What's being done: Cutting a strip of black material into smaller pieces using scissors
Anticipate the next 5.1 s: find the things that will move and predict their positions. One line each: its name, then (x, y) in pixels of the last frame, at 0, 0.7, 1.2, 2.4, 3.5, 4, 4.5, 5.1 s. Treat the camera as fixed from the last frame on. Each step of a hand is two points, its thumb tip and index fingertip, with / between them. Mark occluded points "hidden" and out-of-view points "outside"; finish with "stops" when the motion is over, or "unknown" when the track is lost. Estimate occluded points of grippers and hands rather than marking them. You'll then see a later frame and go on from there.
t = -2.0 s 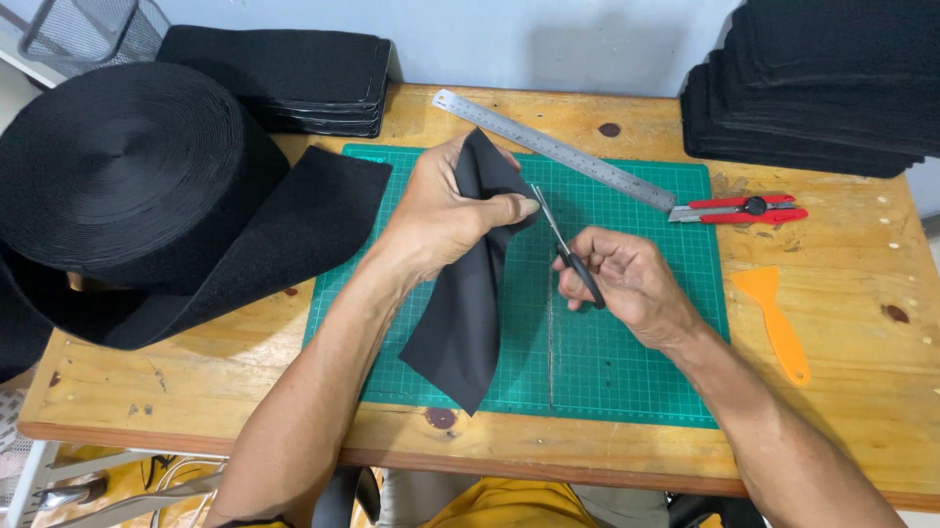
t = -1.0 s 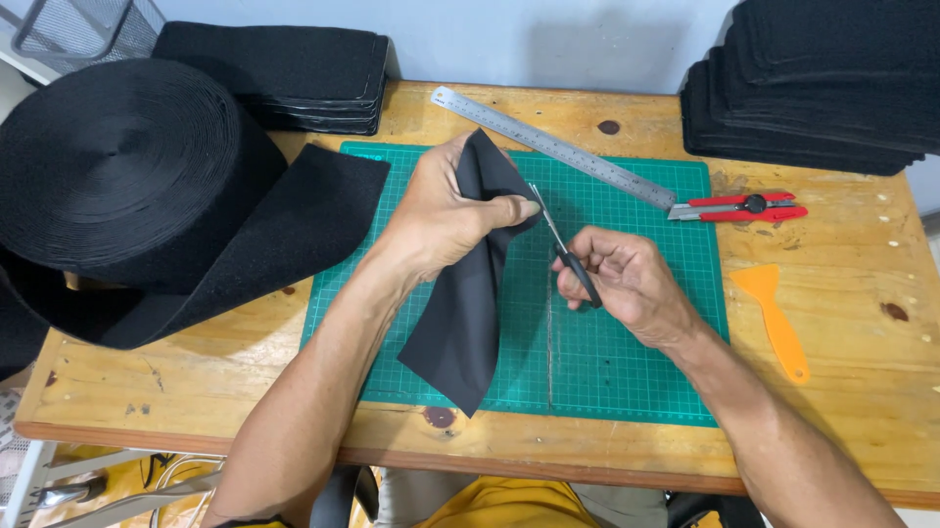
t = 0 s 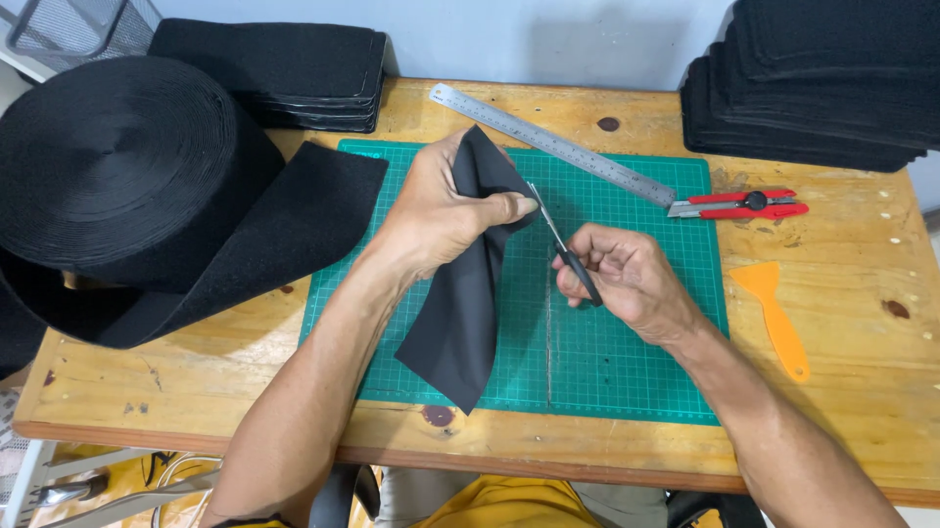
black rectangular fabric piece: (468, 280) (467, 280) (466, 281) (467, 280) (470, 281) (458, 271) (439, 255) (474, 251)
black-handled scissors: (562, 245) (563, 243) (562, 243) (561, 245) (562, 244) (568, 239) (641, 176) (717, 136)
left hand: (528, 201)/(514, 174) (526, 199)/(513, 173) (528, 199)/(514, 177) (524, 196)/(510, 176) (526, 201)/(513, 179) (517, 190)/(501, 165) (485, 171)/(470, 153) (496, 154)/(488, 147)
right hand: (550, 275)/(560, 277) (555, 270)/(564, 277) (552, 274)/(563, 277) (554, 274)/(562, 275) (549, 274)/(562, 275) (556, 264)/(570, 269) (639, 208)/(601, 204) (715, 166)/(665, 154)

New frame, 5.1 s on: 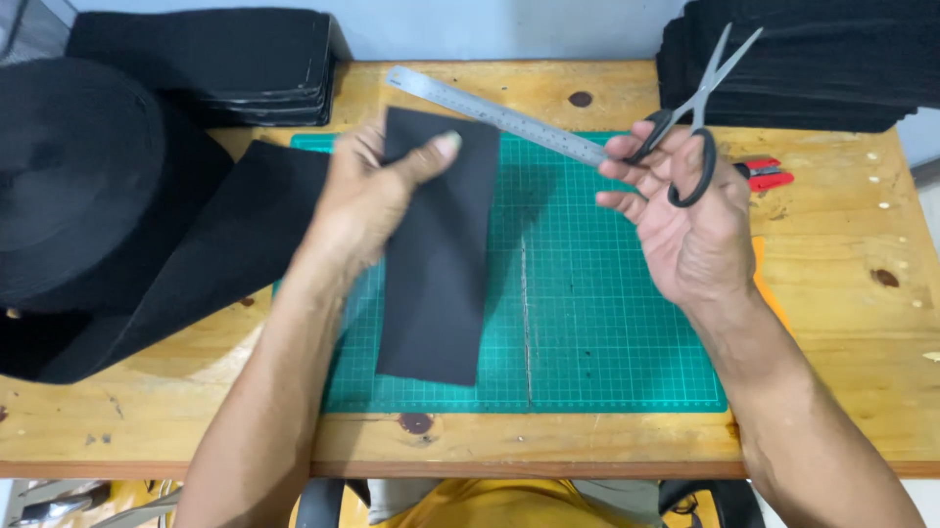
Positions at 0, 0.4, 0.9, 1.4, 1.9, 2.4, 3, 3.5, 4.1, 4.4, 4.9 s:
black rectangular fabric piece: (438, 249) (427, 238) (483, 277) (486, 299) (478, 320) (493, 189) (445, 187) (351, 156) (366, 140) stops
black-handled scissors: (693, 111) (722, 101) (610, 163) (622, 164) (579, 196) (648, 149) (615, 172) (548, 213) stops
left hand: (453, 142)/(445, 135) (429, 121)/(435, 111) (510, 180)/(489, 179) (529, 209)/(497, 184) (539, 241)/(511, 211) (615, 255)/(568, 235) (571, 203)/(526, 156) (494, 153)/(441, 104) (501, 162)/(462, 119) (511, 161)/(455, 118) (512, 159)/(471, 147)
right hand: (691, 146)/(639, 132) (712, 140)/(666, 116) (578, 210)/(593, 173) (584, 208)/(609, 158) (552, 239)/(573, 188) (598, 181)/(634, 150) (576, 209)/(612, 163) (539, 245)/(542, 235) (535, 245)/(541, 238) (537, 245)/(542, 241) (531, 252)/(539, 246)

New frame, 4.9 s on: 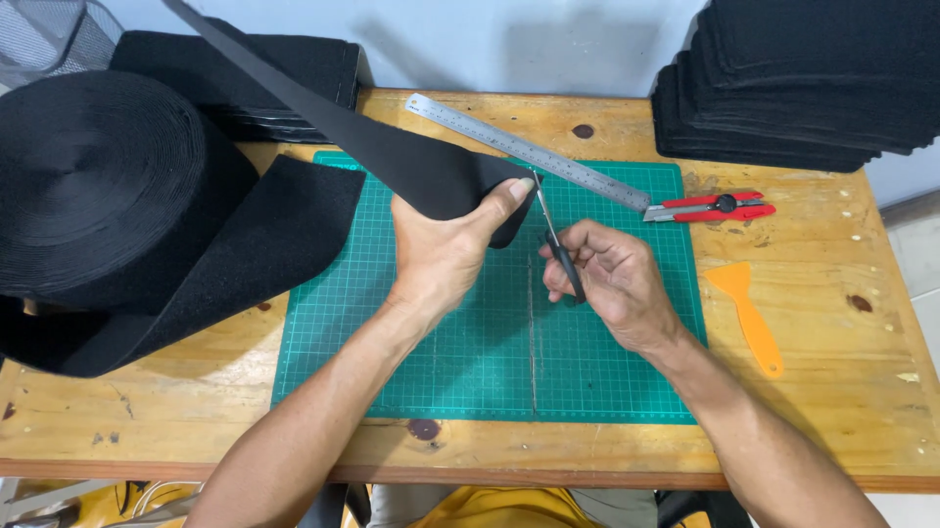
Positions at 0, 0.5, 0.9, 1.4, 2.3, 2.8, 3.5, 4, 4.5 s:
black rectangular fabric piece: (391, 160) (390, 157) (392, 158) (396, 177) (392, 184) (395, 178) (401, 178) (405, 170) (404, 160)
left hand: (527, 183)/(489, 171) (527, 183)/(489, 176) (528, 192)/(490, 172) (551, 204)/(507, 181) (539, 205)/(497, 179) (545, 211)/(502, 186) (549, 212)/(507, 191) (549, 209)/(511, 197) (543, 202)/(495, 179)

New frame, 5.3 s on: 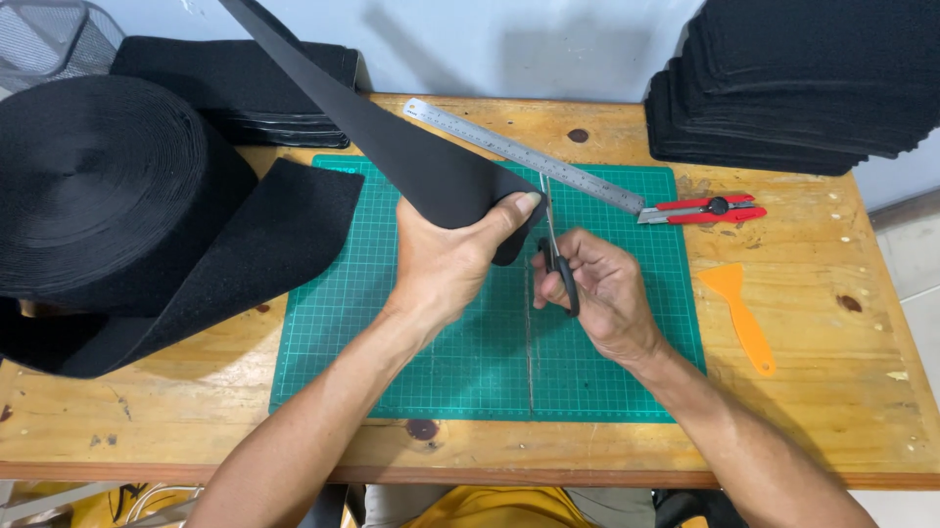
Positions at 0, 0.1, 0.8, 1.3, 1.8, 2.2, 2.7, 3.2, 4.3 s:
black rectangular fabric piece: (404, 151) (405, 151) (409, 146) (414, 140) (414, 134) (417, 129) (421, 127) (423, 127) (405, 125)
black-handled scissors: (554, 245) (554, 245) (551, 246) (550, 247) (546, 247) (544, 248) (542, 251) (541, 252) (567, 226)
left hand: (532, 202)/(503, 193) (533, 199)/(502, 194) (523, 204)/(498, 201) (524, 206)/(499, 198) (517, 199)/(497, 193) (512, 202)/(497, 195) (512, 210)/(495, 198) (508, 213)/(495, 197) (501, 194)/(484, 187)
right hand: (541, 279)/(540, 266) (540, 281)/(540, 268) (537, 281)/(539, 271) (535, 282)/(539, 274) (533, 283)/(542, 280) (529, 287)/(539, 283) (530, 292)/(540, 286) (532, 289)/(542, 287) (550, 253)/(558, 258)

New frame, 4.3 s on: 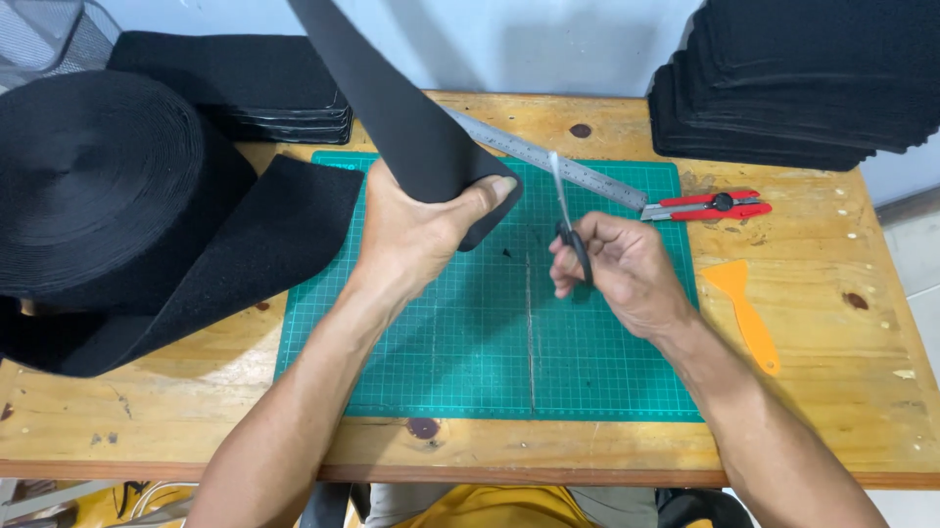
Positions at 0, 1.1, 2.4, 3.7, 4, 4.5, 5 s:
black rectangular fabric piece: (404, 122) (374, 138) (381, 165) (375, 176) (371, 169) (390, 148) (409, 122)
black-handled scissors: (568, 224) (614, 179) (544, 232) (531, 237) (544, 228) (545, 231) (548, 239)
left hand: (502, 192)/(485, 184) (501, 174)/(461, 143) (514, 186)/(469, 160) (523, 191)/(481, 174) (516, 178)/(476, 163) (515, 193)/(487, 175) (510, 192)/(488, 182)
right hand: (552, 252)/(560, 256) (595, 212)/(588, 183) (530, 262)/(526, 256) (515, 261)/(518, 268) (529, 250)/(527, 254) (533, 257)/(531, 260) (543, 267)/(542, 268)

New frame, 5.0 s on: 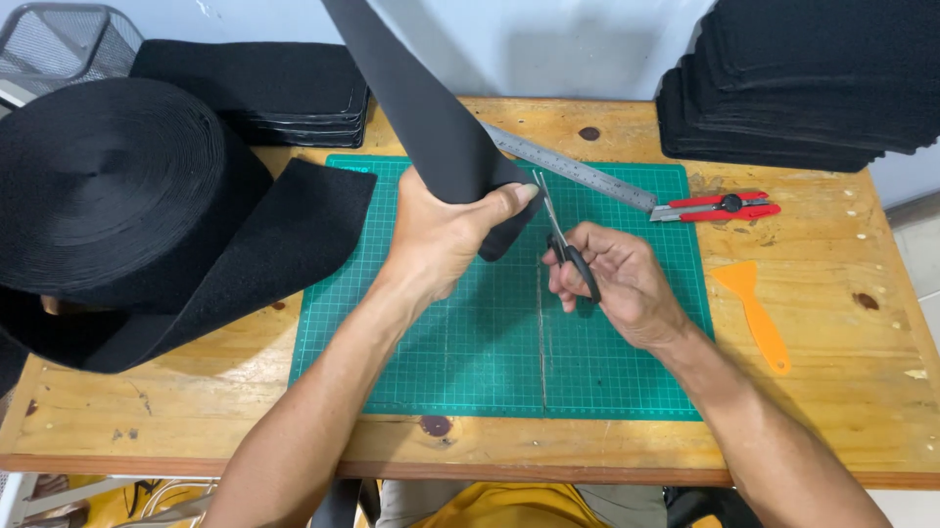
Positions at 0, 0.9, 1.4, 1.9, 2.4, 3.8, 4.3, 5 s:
black rectangular fabric piece: (426, 125) (436, 121) (437, 118) (463, 137) (488, 176) (476, 272) (480, 278) (484, 281)
black-handled scissors: (561, 239) (557, 243) (556, 245) (619, 200) (582, 226) (563, 238) stops
left hand: (523, 193)/(502, 183) (514, 198)/(503, 190) (515, 200)/(507, 194) (554, 224)/(534, 206) (487, 143)/(460, 120) (526, 181)/(503, 169) (525, 182)/(499, 184) (522, 185)/(497, 186)
right hand: (557, 266)/(554, 268) (549, 274)/(555, 278) (545, 273)/(557, 278) (581, 235)/(593, 199) (558, 261)/(570, 225) (554, 265)/(559, 266) stops

